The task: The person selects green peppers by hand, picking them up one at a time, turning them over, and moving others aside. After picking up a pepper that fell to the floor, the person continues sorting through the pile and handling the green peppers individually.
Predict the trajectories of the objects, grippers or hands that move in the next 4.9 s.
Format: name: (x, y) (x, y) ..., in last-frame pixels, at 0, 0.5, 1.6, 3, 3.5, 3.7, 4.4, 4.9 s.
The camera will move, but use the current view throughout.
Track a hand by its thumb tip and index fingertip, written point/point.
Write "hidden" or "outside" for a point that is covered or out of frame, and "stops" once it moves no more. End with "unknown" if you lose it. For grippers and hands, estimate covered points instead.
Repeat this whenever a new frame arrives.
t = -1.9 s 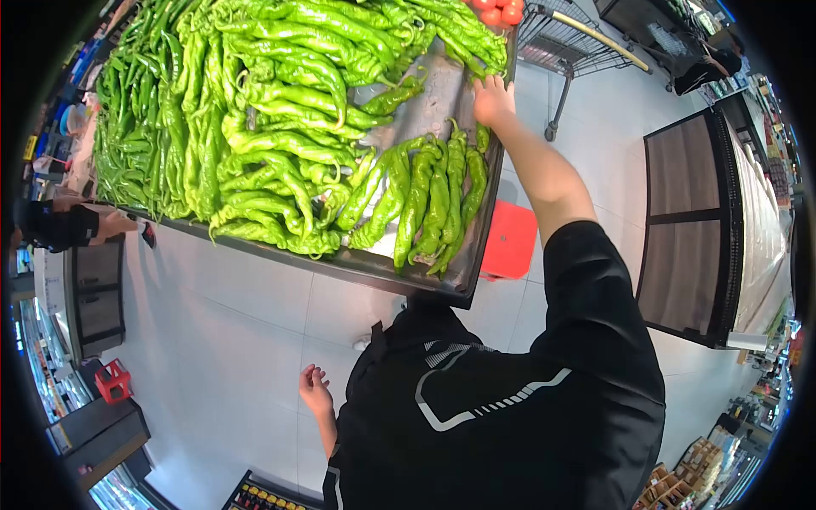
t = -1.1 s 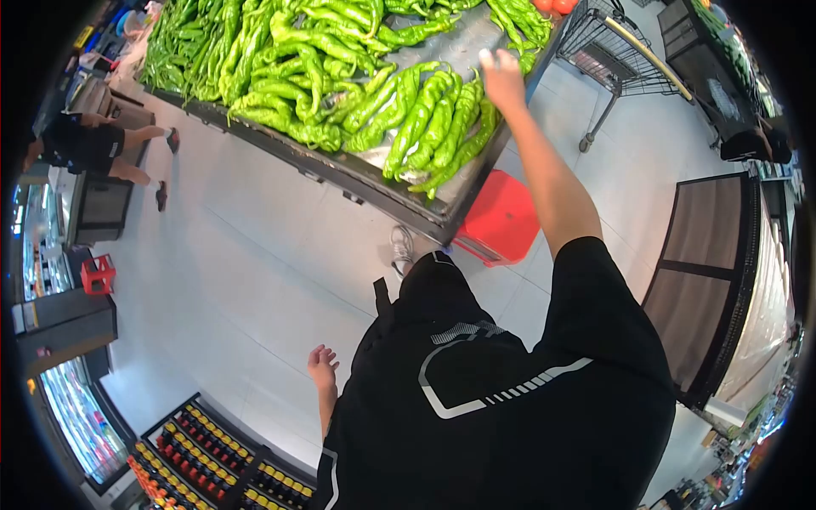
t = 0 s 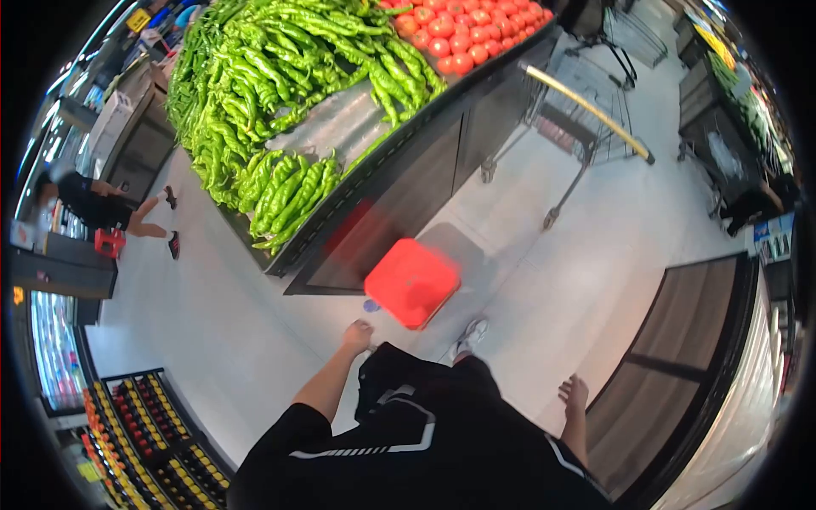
long green pepper: hidden hidden (328, 58) (310, 129) (352, 116) (355, 104) (323, 114) (323, 114)
smooth green pepper: hidden hidden hidden hidden hidden hidden (310, 17) (298, 47)
left hand: (369, 331)/(366, 329) (403, 154)/(398, 153) (330, 85)/(314, 76) (313, 161)/(298, 157) (343, 132)/(337, 136) (348, 122)/(340, 122) (312, 11)/(290, 2) outside
right hand: (574, 372)/(569, 375) (600, 316)/(596, 318) (495, 85)/(487, 88) (331, 127)/(317, 120) (353, 92)/(347, 89) (390, 57)/(390, 55) (394, 55)/(393, 47) (424, 57)/(422, 50)

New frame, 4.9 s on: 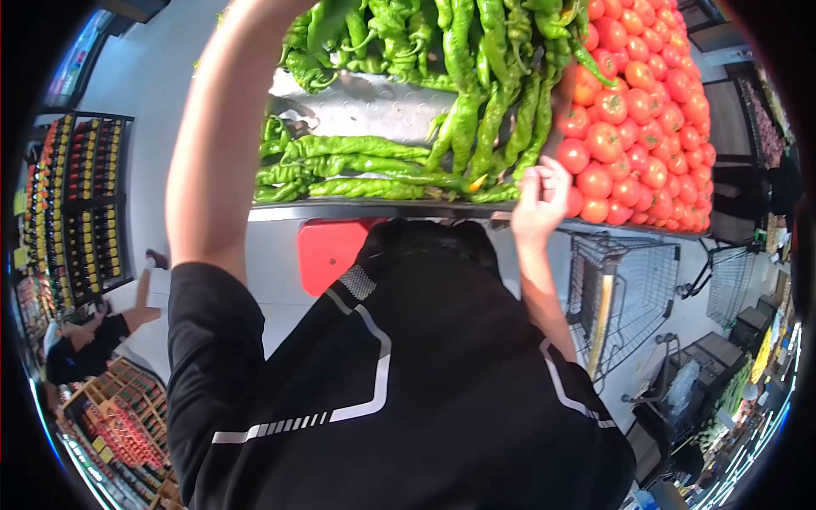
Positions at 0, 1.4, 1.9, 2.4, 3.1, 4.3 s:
smooth green pepper: (326, 23) (342, 123) (328, 110) (348, 106) (348, 106) hidden
left hand: outside (342, 175)/(333, 154) (250, 173)/(235, 163) (275, 105)/(235, 93) (291, 79)/(301, 51) (381, 110)/(363, 73)
right hand: (531, 169)/(543, 157) (370, 137)/(359, 108) (334, 117)/(339, 94) (386, 177)/(386, 167) (406, 192)/(406, 182) (451, 116)/(488, 98)

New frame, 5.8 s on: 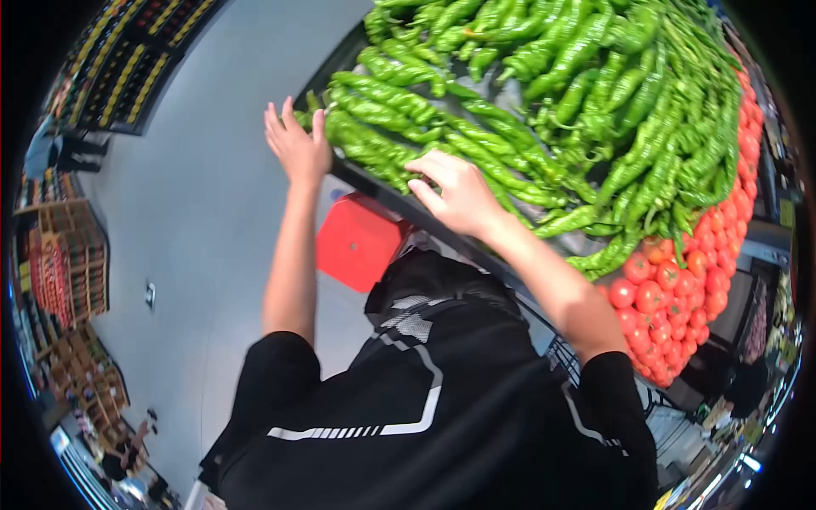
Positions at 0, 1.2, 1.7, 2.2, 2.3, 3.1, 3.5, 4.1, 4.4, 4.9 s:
dark green pepper: (625, 96) hidden hidden (356, 133) (358, 136) hidden hidden hidden hidden hidden
large wrinkled green pepper: hidden hidden (579, 58) (579, 58) (579, 58) (588, 38) (597, 37) (525, 68) (357, 144) (307, 171)
long glossy green pepper: hidden hidden hidden (560, 42) (560, 42) (560, 42) (575, 40) (525, 81) (391, 126) (376, 102)

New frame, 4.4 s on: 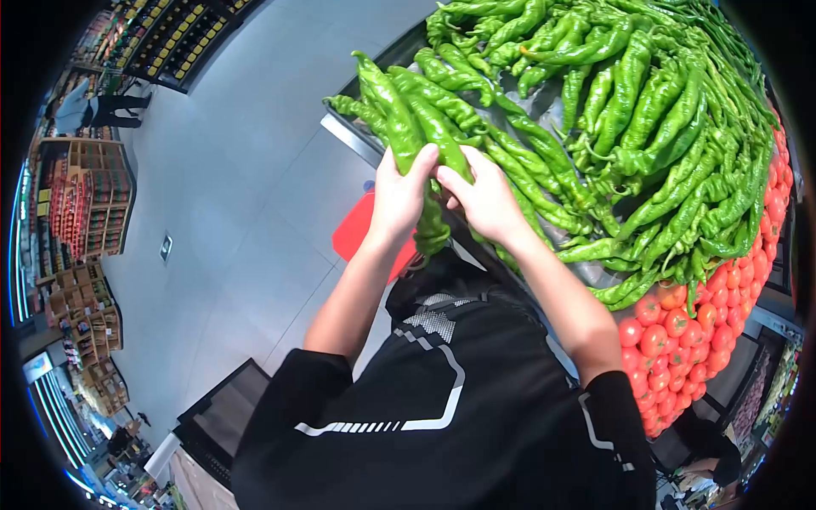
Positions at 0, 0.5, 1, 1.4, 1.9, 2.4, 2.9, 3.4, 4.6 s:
large wrinkled green pepper: (403, 134) (351, 150) (413, 97) (461, 102) hidden hidden hidden hidden hidden
long glossy green pepper: (436, 127) (426, 101) (459, 82) (459, 82) hidden hidden hidden hidden hidden
orange-tipped green pepper: (580, 51) (580, 51) (580, 51) (580, 51) (608, 31) (441, 67) (454, 72) (463, 96) (463, 83)
slender green pepper: hidden hidden hidden hidden hidden hidden (578, 69) (589, 62) (524, 231)
left hand: (436, 148)/(431, 139) (355, 130)/(366, 135) (399, 48)/(375, 36) (467, 64)/(442, 37) (620, 41)/(593, 21) (480, 76)/(472, 79) (465, 49)/(451, 35) (466, 74)/(447, 52) (646, 114)/(631, 80)
right hand: (441, 167)/(445, 148) (419, 139)/(433, 111) (437, 130)/(441, 91) (499, 189)/(502, 170) (552, 262)/(549, 251) (487, 119)/(496, 86) (459, 101)/(478, 76) (553, 79)/(581, 66) (533, 269)/(546, 252)

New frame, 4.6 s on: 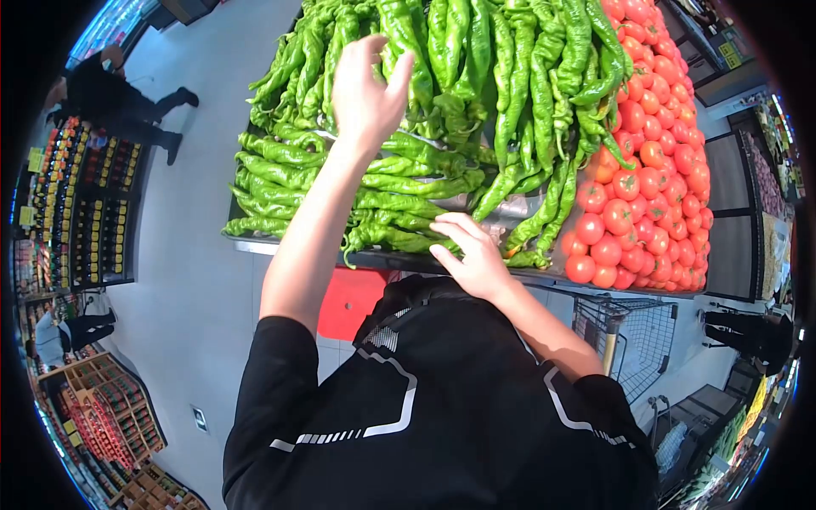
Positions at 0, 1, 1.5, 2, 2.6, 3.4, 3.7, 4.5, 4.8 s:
slender green pepper: (405, 227) (387, 225) (407, 210) hidden hidden hidden hidden hidden hidden
bent green pepper: hidden (465, 85) (465, 78) (398, 189) (417, 188) hidden hidden hidden hidden
long curved green pepper: hidden hidden hidden (556, 35) (570, 9) (660, 11) (753, 93) (460, 198) (463, 201)
left hand: (413, 57)/(385, 42) (397, 248)/(394, 242) (421, 241)/(408, 204) (375, 254)/(370, 242) (438, 209)/(427, 189) (430, 224)/(422, 186) (426, 229)/(418, 191) (435, 202)/(413, 164) (431, 202)/(421, 168)
right hand: (435, 251)/(437, 229) (410, 239)/(402, 218) (467, 38)/(498, 7) (410, 196)/(390, 158) (534, 44)/(542, 24) (670, 49)/(685, 41) (724, 103)/(723, 96) (445, 75)/(460, 41) (431, 76)/(451, 34)

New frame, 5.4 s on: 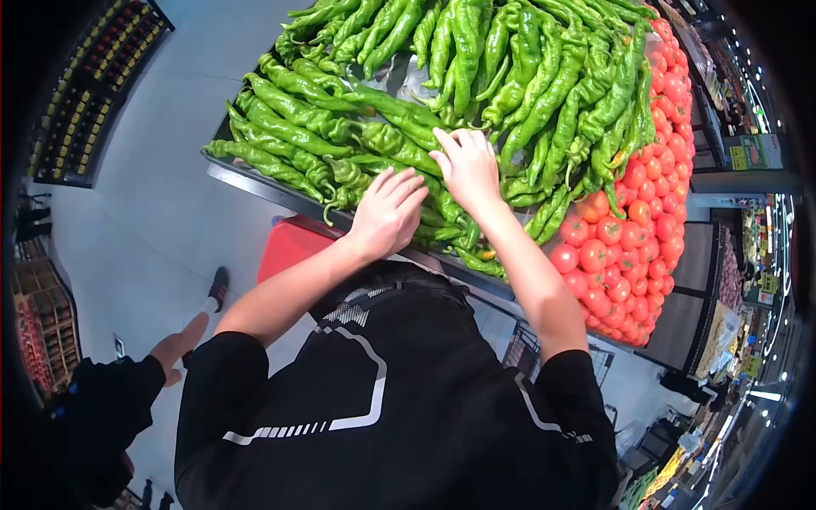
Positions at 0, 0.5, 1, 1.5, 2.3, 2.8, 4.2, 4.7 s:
crinkled green pepper: (421, 134) (455, 156) hidden hidden hidden hidden hidden hidden
twisted green pepper: hidden (530, 237) (546, 222) (556, 214) (579, 255) (636, 296) (626, 293) (643, 279)
handful of green peppers: hidden hidden (511, 191) (534, 192) (533, 183) (543, 197) (591, 186) (559, 165)
left hand: (414, 205)/(425, 180) (447, 166)/(445, 121) (455, 242)/(464, 221) (521, 210)/(521, 179) (523, 203)/(536, 172) (518, 216)/(533, 185) (586, 218)/(597, 190) (591, 133)/(594, 117)
right hand: (435, 152)/(437, 131) (582, 136)/(593, 127) (533, 231)/(565, 223) (527, 221)/(572, 210) (559, 258)/(608, 243) (634, 275)/(663, 279) (643, 277)/(658, 280) (678, 183)/(674, 164)

